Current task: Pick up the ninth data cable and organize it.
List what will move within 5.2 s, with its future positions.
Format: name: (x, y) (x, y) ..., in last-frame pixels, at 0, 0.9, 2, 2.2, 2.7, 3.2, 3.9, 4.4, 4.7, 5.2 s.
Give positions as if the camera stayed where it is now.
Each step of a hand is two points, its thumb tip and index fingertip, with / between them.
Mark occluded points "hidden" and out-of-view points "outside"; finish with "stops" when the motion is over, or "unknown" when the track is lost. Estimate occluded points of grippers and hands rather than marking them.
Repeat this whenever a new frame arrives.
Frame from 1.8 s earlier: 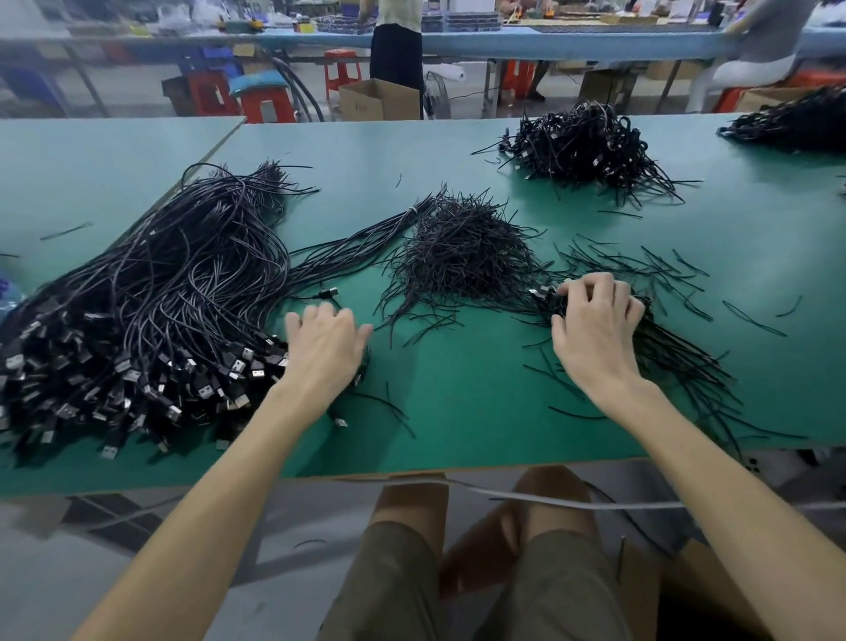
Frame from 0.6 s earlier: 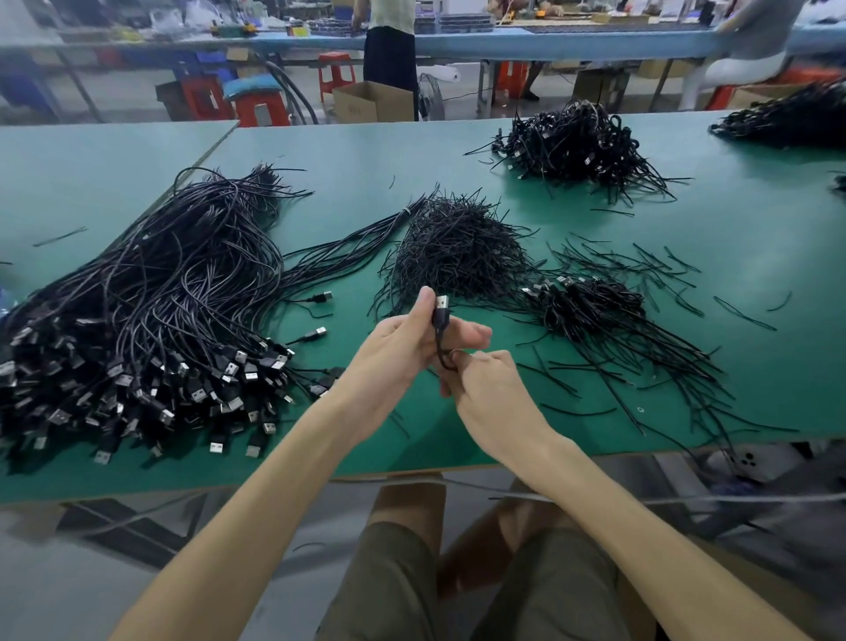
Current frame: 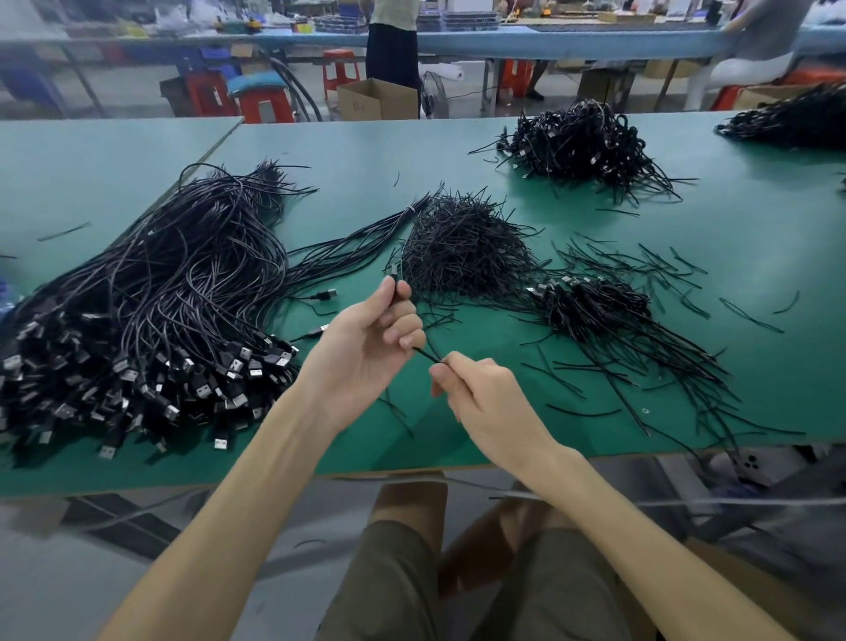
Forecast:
black USB data cable: (423, 352) (457, 347) (424, 365) (430, 342) (415, 359) (409, 338) (434, 345) (433, 353) (433, 361) (438, 362)
left hand: (394, 279)/(407, 293) (451, 359)/(456, 362) (420, 340)/(425, 370) (425, 355)/(440, 340) (404, 319)/(411, 350) (395, 315)/(432, 306) (425, 330)/(440, 338) (425, 357)/(435, 364) (438, 368)/(426, 375) (433, 346)/(411, 379)
right hand: (435, 363)/(441, 396) (464, 324)/(482, 373) (462, 353)/(490, 376) (455, 320)/(464, 368) (442, 349)/(474, 369) (425, 346)/(434, 375) (428, 365)/(433, 327) (419, 378)/(431, 343) (440, 369)/(443, 373) (448, 365)/(441, 347)

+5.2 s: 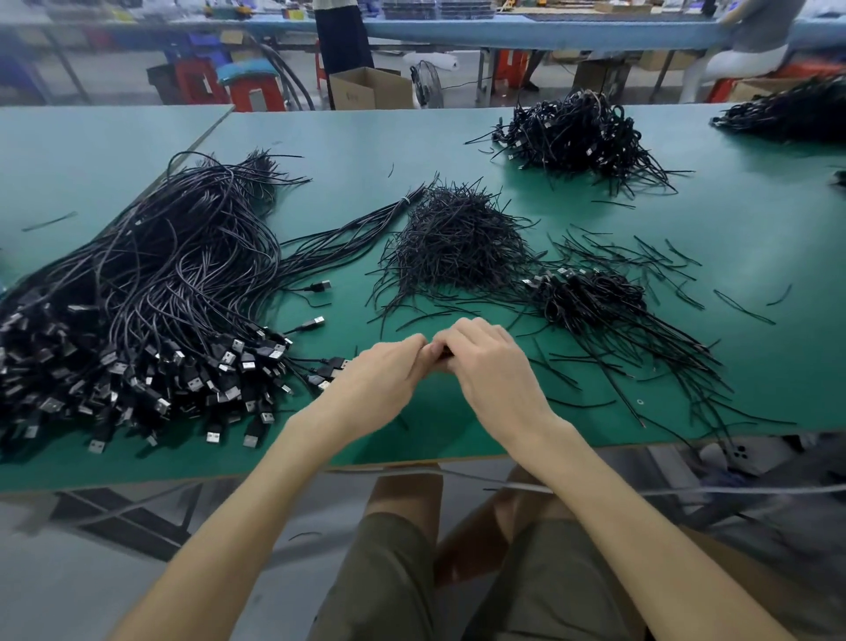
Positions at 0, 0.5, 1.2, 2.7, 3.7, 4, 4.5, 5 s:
black USB data cable: (440, 353) (422, 307) (436, 311) (449, 317) (452, 314) (449, 331) (447, 332) (457, 335)
black twist tie: hidden (468, 309) (452, 306) (444, 327) (447, 325) (454, 328) (452, 327) (458, 333)
left hand: (435, 336)/(412, 370) (415, 298)/(424, 335) (426, 304)/(434, 339) (432, 306)/(433, 348) (436, 307)/(441, 323) (436, 313)/(457, 313) (431, 329)/(445, 274) (449, 333)/(438, 313)
right hand: (449, 356)/(443, 338) (483, 306)/(497, 304) (462, 307)/(468, 315) (442, 333)/(448, 326) (461, 326)/(460, 329) (475, 323)/(474, 331) (469, 325)/(473, 332) (476, 341)/(470, 335)

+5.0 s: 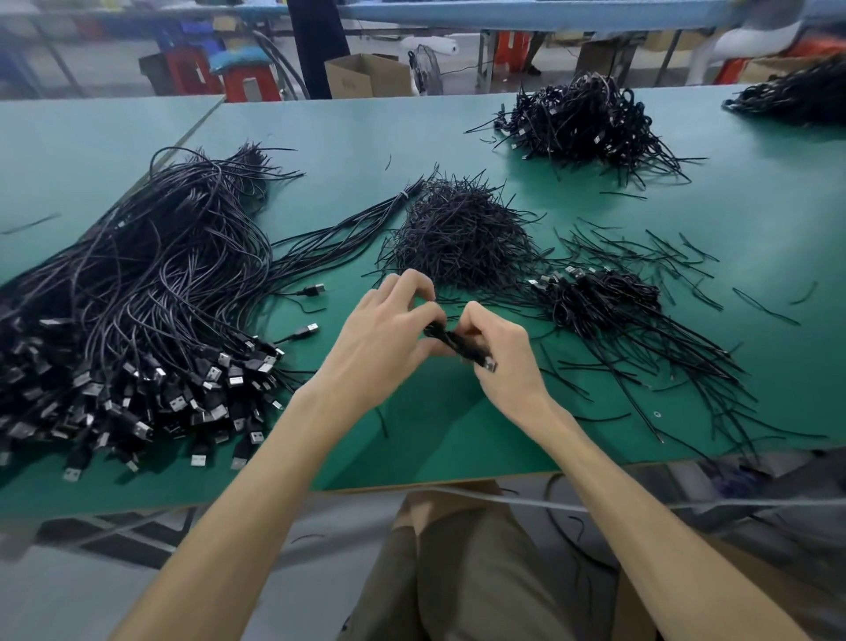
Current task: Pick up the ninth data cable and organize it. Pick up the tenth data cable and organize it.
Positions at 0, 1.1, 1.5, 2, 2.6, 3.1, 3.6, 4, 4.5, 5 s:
black USB data cable: (457, 344) (460, 315) (462, 332) (478, 311) (471, 320) (507, 310) (569, 281) stops
black USB data cable: (308, 291) (308, 291) (308, 291) (308, 291) (308, 291) (308, 291) (306, 298) (446, 339) (473, 357) (460, 337)
black twist tie: (459, 341) (462, 333) (463, 330) (472, 320) (469, 324) hidden hidden hidden hidden hidden
left hand: (449, 342)/(437, 321) (475, 312)/(441, 323) (448, 306)/(453, 298) (469, 314)/(432, 332) (459, 308)/(456, 326) (419, 318)/(432, 319) (298, 298)/(292, 292) (445, 337)/(456, 337) (456, 323)/(456, 322) (453, 348)/(468, 291)
right hand: (478, 349)/(471, 344) (481, 338)/(477, 341) (484, 340)/(481, 340) (480, 337)/(472, 340) (485, 319)/(474, 321) (502, 297)/(500, 305) (574, 295)/(572, 264) (471, 301)/(472, 321) (457, 343)/(446, 340) (458, 331)/(444, 328)

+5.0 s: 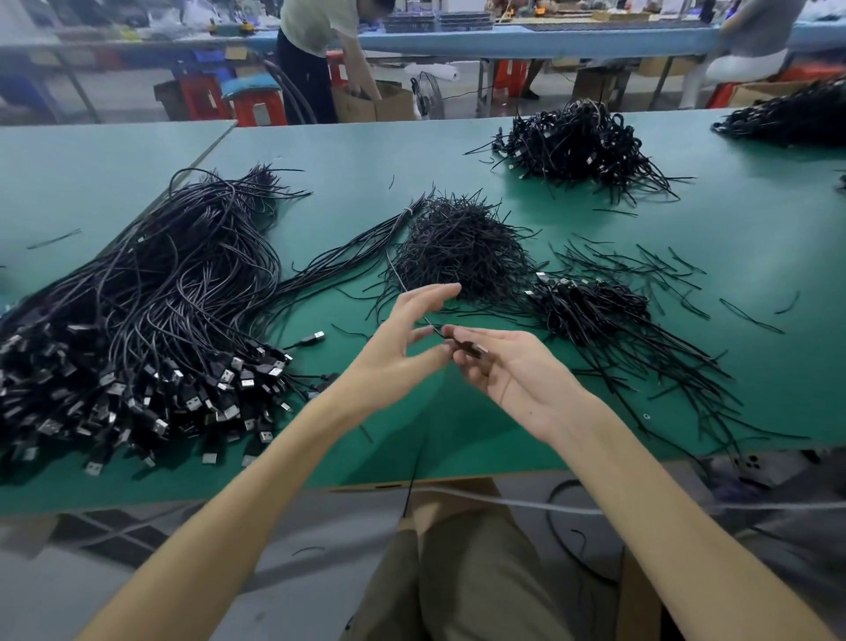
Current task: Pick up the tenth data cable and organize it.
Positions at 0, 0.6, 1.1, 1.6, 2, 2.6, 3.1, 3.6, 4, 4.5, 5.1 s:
black USB data cable: (456, 342) (437, 297) (456, 355) (440, 329) (428, 336) (418, 361) (409, 342) (411, 354) (429, 332) (430, 363) (431, 342)
left hand: (450, 353)/(464, 299) (451, 293)/(471, 331) (461, 376)/(452, 407) (449, 340)/(459, 360) (441, 335)/(463, 344) (418, 320)/(422, 351) (408, 321)/(432, 313) (376, 288)/(398, 291) (433, 328)/(456, 355) (429, 314)/(470, 336) (401, 301)/(418, 317)
right hand: (454, 337)/(441, 335) (426, 371)/(419, 336) (463, 349)/(479, 351) (455, 323)/(455, 355) (450, 327)/(443, 351) (450, 362)/(484, 383) (445, 320)/(459, 374) (428, 364)/(461, 397) (451, 323)/(476, 351) (441, 348)/(452, 370) (422, 367)/(444, 377)

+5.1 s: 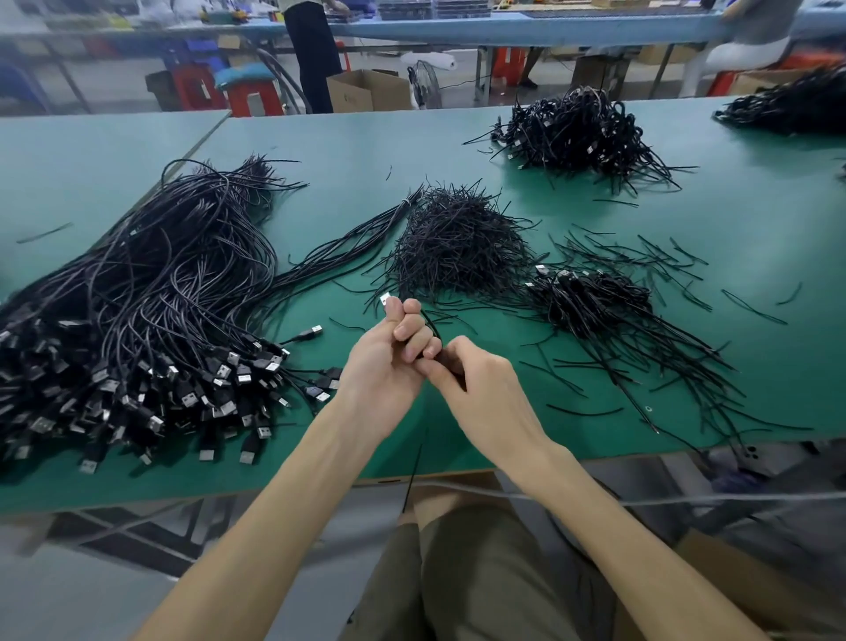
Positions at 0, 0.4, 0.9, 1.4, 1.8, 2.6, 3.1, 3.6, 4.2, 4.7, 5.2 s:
black USB data cable: (428, 336) (441, 338) (456, 336) (448, 347) (441, 365) (402, 311) (414, 320) (434, 328) (437, 334) (450, 341) (453, 345)
black twist tie: (414, 473) (414, 473) (414, 473) (414, 473) (414, 473) (414, 473) (439, 329) (429, 345) (423, 350) (434, 353) (436, 357)
left hand: (397, 293)/(415, 310) (434, 310)/(452, 334) (442, 332)/(453, 349) (443, 351)/(447, 352) (441, 360)/(432, 372) (395, 318)/(404, 342) (406, 329)/(413, 356) (419, 325)/(420, 363) (417, 330)/(430, 370) (432, 330)/(461, 366) (431, 331)/(470, 332)
right hand: (419, 360)/(442, 371) (436, 353)/(432, 318) (444, 360)/(451, 314) (433, 377)/(443, 363) (454, 373)/(452, 383) (412, 448)/(412, 428) (449, 332)/(447, 344) (438, 339)/(440, 351) (422, 350)/(435, 322) (430, 358)/(434, 309) (432, 364)/(441, 333)

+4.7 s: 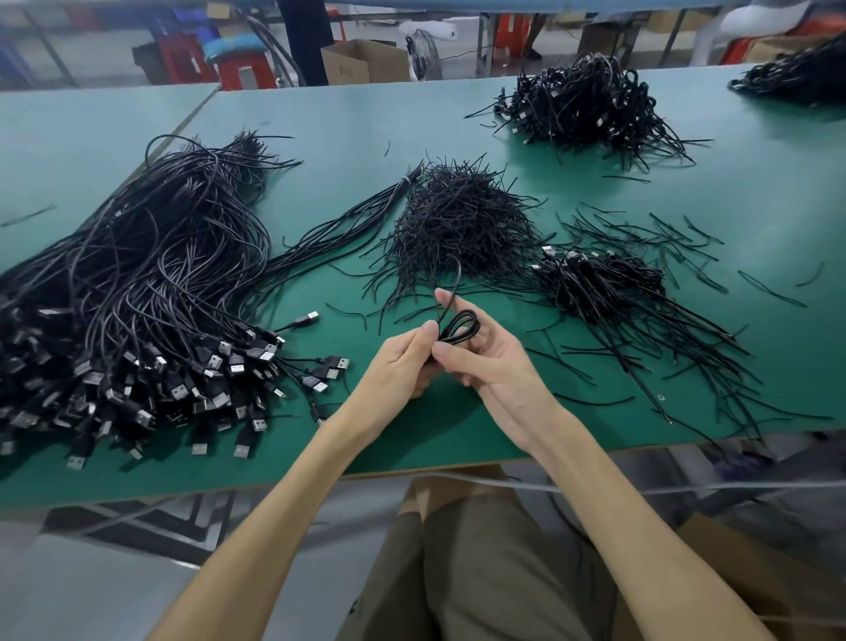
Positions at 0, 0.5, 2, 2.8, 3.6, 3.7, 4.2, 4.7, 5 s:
black USB data cable: (453, 329) (456, 333) (442, 334) (428, 335) (442, 330) (434, 326) (463, 340) (445, 329) (443, 335)
black twist tie: (438, 344) (439, 348) (427, 349) (417, 348) (435, 345) (436, 340) (444, 338) (451, 337) (456, 335)
left hand: (435, 318)/(465, 356) (433, 318)/(475, 320) (419, 311)/(432, 365) (408, 308)/(404, 366) (418, 317)/(428, 356) (420, 316)/(431, 339) (441, 356)/(474, 313) (462, 308)/(448, 311) (422, 330)/(457, 315)
right hand: (433, 347)/(436, 295) (435, 353)/(444, 320) (420, 355)/(430, 337) (427, 351)/(435, 354) (446, 342)/(445, 355) (445, 340)/(446, 357) (465, 351)/(453, 349) (460, 336)/(458, 352) (466, 347)/(466, 355)

